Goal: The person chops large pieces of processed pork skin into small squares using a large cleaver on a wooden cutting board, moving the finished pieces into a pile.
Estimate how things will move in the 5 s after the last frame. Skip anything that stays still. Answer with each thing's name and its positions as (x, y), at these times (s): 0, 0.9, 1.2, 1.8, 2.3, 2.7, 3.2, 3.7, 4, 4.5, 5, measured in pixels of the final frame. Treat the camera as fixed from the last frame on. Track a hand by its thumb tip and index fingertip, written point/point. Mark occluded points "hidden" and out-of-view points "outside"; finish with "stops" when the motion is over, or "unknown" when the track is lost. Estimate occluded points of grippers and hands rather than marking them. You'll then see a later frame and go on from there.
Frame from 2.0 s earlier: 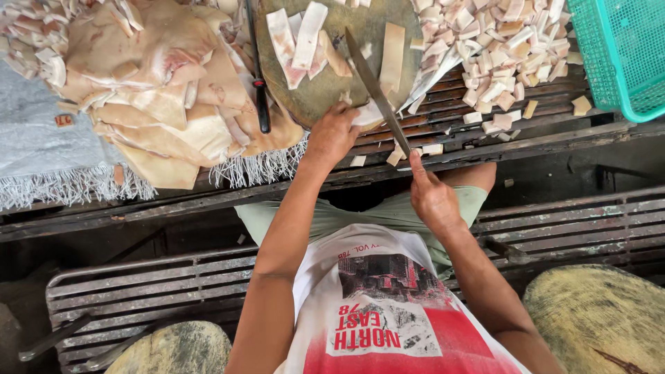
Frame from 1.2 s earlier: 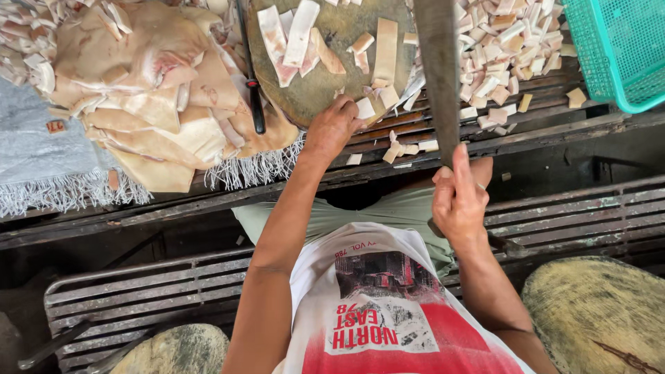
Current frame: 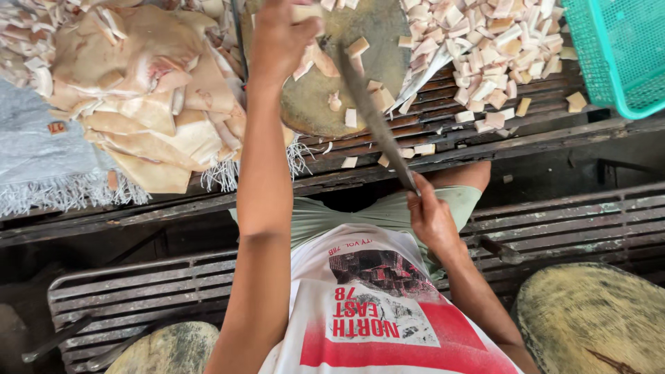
large cleaver: (372, 114) (477, 75) (382, 100) (388, 76) (371, 85) (342, 109) (375, 85) (430, 86) (410, 82) (373, 96) (369, 99)
long tan pork skin strip: (306, 14) (362, 113) (354, 121) (351, 115) (344, 120) (341, 129) hidden hidden hidden hidden hidden
tapered tan pork skin strip: (324, 60) (324, 60) (324, 60) (324, 60) (324, 60) (324, 60) (324, 60) (344, 75) (366, 113) (359, 126) (351, 123)
left hand: (321, 23)/(310, 8) (331, 132)/(346, 119) (323, 135)/(338, 123) (328, 134)/(340, 124) (325, 138)/(332, 134) (322, 138)/(330, 131) (287, 72)/(304, 53) (347, 80)/(342, 86) (358, 108)/(351, 111) (349, 134)/(349, 123) (346, 129)/(345, 120)
right hand: (411, 195)/(416, 173) (456, 173)/(476, 150) (422, 184)/(422, 155) (424, 179)/(430, 149) (416, 184)/(419, 156) (401, 195)/(395, 164) (419, 169)/(421, 139) (437, 172)/(449, 142) (428, 177)/(443, 145) (415, 189)/(416, 155) (412, 187)/(412, 155)

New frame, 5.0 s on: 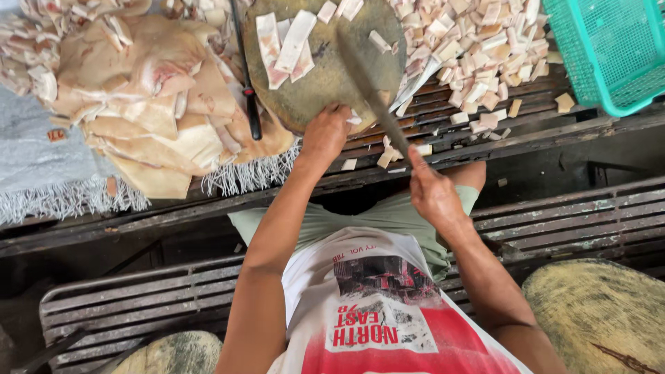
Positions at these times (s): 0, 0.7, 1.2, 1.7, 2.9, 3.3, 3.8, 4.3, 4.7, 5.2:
large cleaver: (372, 93) (438, 65) (442, 84) (501, 72) (368, 89) (431, 77) (355, 114) (430, 81) (414, 81) (426, 78)
long white pork skin strip: (295, 41) (298, 37) (315, 57) (368, 107) (355, 115) (350, 118) (343, 126) hidden hidden hidden
pink-streaked pork skin strip: (270, 50) (270, 50) (270, 50) (270, 50) (270, 50) (270, 50) (270, 50) (269, 47) (298, 33) (370, 100)
left hand: (349, 125)/(348, 116) (295, 66)/(287, 44) (314, 77)/(316, 53) (337, 133)/(348, 115) (330, 133)/(339, 123) (331, 132)/(337, 125) (282, 97)/(274, 84) (285, 75)/(253, 51) (292, 51)/(282, 40) (359, 110)/(363, 92)
right hand: (415, 179)/(414, 146) (447, 148)/(454, 120) (438, 164)/(454, 135) (469, 160)/(496, 136) (416, 175)/(417, 145) (431, 175)/(441, 149) (411, 200)/(413, 167) (444, 160)/(452, 134) (431, 162)/(438, 135) (436, 169)/(448, 139)

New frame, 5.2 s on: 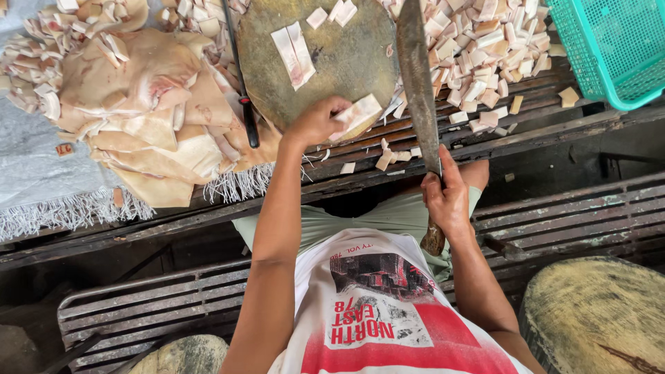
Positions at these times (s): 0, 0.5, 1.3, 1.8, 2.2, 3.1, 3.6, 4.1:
large cleaver: (418, 85) (408, 79) (406, 77) (384, 83) (346, 112) (333, 139) (431, 91) (431, 86)
pink-streaked pork skin strip: (354, 116) (352, 120) (339, 124) (334, 128) (328, 135) hidden hidden hidden
wide slit pork skin strip: (294, 51) (294, 51) (294, 51) (294, 51) (294, 51) (294, 51) (296, 49) (308, 61)
left hand: (351, 120)/(355, 101) (326, 148)/(330, 121) (309, 140)/(318, 132) (311, 139)/(317, 132) (309, 140)/(315, 135) (264, 100)/(253, 95) (315, 66)/(287, 53) (322, 72)/(316, 66)
right hand: (432, 177)/(443, 146) (429, 172)/(438, 146) (434, 176)/(442, 151) (424, 185)/(430, 156) (407, 192)/(403, 160) (404, 200)/(396, 173) (446, 172)/(452, 144) (440, 178)/(452, 148)

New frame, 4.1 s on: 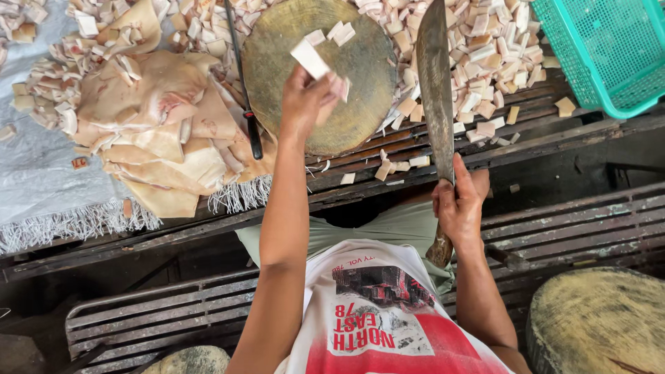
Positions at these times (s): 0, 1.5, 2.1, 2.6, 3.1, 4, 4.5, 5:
large cleaver: (436, 93) (390, 93) (402, 96) (345, 118) (387, 94) (443, 91) (454, 89) (352, 114)
wide slit pork skin strip: (317, 66) (330, 95) (345, 123) (340, 132) (348, 128) (351, 131) hidden hidden
narrow white pork skin strip: hidden hidden hidden hidden hidden (400, 118) (419, 99) (308, 124)
left hand: (330, 78)/(325, 73) (332, 94)/(324, 95) (336, 118)/(330, 118) (327, 146)/(320, 129) (343, 142)/(330, 115) (390, 158)/(388, 143) (413, 118)/(409, 96) (317, 136)/(307, 113)
right hand: (443, 184)/(455, 155) (406, 187)/(413, 158) (429, 181)/(434, 150) (400, 192)/(399, 164) (409, 185)/(410, 159) (446, 173)/(459, 142) (456, 171)/(470, 142) (399, 196)/(399, 168)

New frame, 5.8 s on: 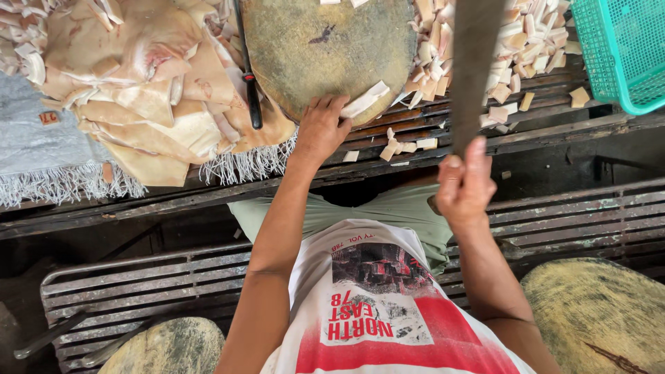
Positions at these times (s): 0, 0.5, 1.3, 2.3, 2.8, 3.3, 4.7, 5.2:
large cleaver: (473, 68) (424, 71) (406, 66) (201, 44) (141, 37) (316, 32) (421, 33) (433, 35)
large pork skin slab: (143, 37) (143, 37) (143, 37) (131, 33) (75, 26) hidden (374, 54) (374, 54)
left hand: (348, 121)/(345, 96) (350, 121)/(345, 107) (292, 119)/(284, 111) (90, 32)/(77, 26) outside unknown
right hand: (447, 160)/(468, 134) (427, 173)/(435, 144) (420, 160)/(425, 128) (266, 117)/(256, 83) (213, 107)/(202, 71) (374, 112)/(367, 80) (427, 121)/(438, 89) (436, 122)/(450, 92)

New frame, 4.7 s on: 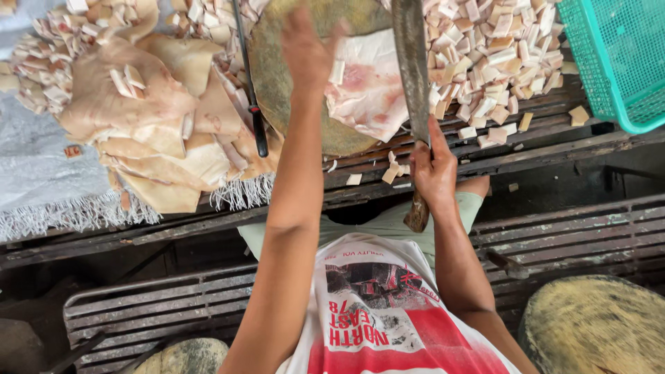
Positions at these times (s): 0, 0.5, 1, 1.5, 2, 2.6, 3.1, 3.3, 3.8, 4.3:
large cleaver: (412, 64) (424, 65) (435, 62) (469, 66) (377, 94) (505, 102) (379, 116) (370, 97) (513, 111) (366, 97)
large pork skin slab: (369, 85) (369, 85) (377, 80) (384, 40) (345, 102) (340, 102) (339, 114) (334, 111) (335, 110) (328, 118)
left hand: (340, 33)/(314, 17) (307, 24)/(305, 28) (376, 75)/(368, 24) (385, 22)/outside (331, 118)/(311, 100) (333, 137)/(298, 106) (333, 144)/(306, 114) (330, 147)/(304, 115) (327, 147)/(298, 116) (321, 154)/(295, 121)
right hand: (421, 146)/(431, 116) (430, 147)/(442, 117) (436, 145)/(450, 116) (457, 145)/(475, 116) (417, 186)/(420, 156) (468, 194)/(503, 175) (426, 209)/(427, 182) (415, 196)/(416, 169) (446, 210)/(462, 191) (406, 197)/(409, 171)

